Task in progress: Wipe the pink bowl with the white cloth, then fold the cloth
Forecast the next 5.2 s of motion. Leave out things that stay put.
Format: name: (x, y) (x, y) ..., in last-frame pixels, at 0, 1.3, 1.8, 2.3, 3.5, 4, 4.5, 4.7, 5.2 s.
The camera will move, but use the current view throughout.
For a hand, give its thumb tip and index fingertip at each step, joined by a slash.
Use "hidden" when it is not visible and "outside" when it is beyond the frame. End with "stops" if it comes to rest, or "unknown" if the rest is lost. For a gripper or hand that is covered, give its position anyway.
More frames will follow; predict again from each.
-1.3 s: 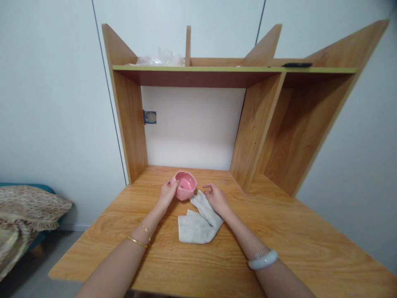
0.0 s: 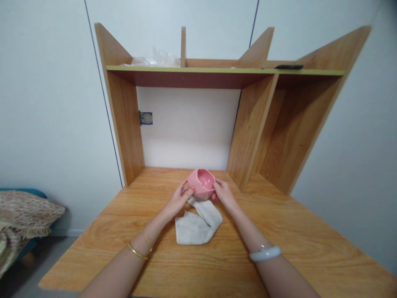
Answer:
pink bowl: (202, 184) (230, 187) stops
white cloth: (199, 225) (199, 225) (199, 225) (199, 225) (203, 221) (202, 210) (205, 204) (205, 204) (200, 206)
left hand: (194, 189)/(190, 180) (187, 184)/(193, 191) (187, 184)/(192, 191) unknown
right hand: (213, 185)/(206, 186) (240, 185)/(246, 184) (240, 184)/(246, 185) (241, 179)/(244, 184) (209, 193)/(205, 194) (212, 181)/(212, 184) (212, 180)/(211, 183) (211, 181)/(209, 182) (205, 188)/(202, 186)

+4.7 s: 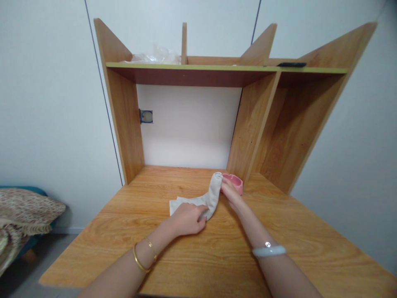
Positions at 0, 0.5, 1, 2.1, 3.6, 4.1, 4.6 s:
white cloth: (205, 202) (200, 204) (193, 207) (191, 208) (204, 208) (221, 208) (240, 208)
left hand: (204, 219)/(207, 213) (202, 225)/(207, 222) (174, 185)/(177, 190) (177, 193)/(177, 199) (175, 191)/(176, 195) stops
right hand: (211, 179)/(209, 181) (205, 186)/(202, 184) (199, 189)/(194, 187) (204, 193)/(201, 191) (221, 205)/(217, 201) unknown

